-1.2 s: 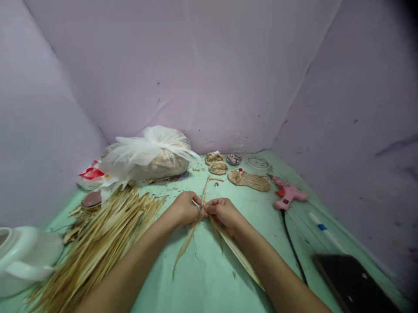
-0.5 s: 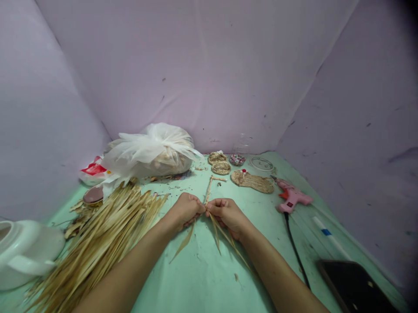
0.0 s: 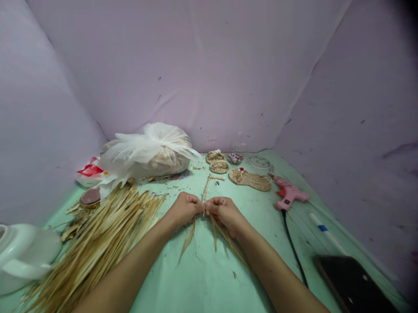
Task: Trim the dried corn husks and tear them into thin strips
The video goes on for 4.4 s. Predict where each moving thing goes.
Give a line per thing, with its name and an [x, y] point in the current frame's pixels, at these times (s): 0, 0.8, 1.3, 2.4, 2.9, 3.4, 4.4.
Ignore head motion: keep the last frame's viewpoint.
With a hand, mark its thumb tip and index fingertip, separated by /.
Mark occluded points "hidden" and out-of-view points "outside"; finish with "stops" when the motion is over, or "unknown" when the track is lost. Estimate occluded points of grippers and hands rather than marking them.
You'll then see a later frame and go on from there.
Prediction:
left hand: [204, 209]/[203, 213] [204, 209]/[204, 213] [203, 211]/[202, 214] [202, 210]/[200, 211] [198, 215]/[200, 218] [206, 221]/[207, 225] [202, 210]/[203, 213]
right hand: [204, 204]/[208, 212] [205, 210]/[205, 209] [207, 211]/[206, 213] [209, 204]/[207, 206] [205, 212]/[203, 215] [205, 211]/[205, 210] [204, 207]/[205, 213]

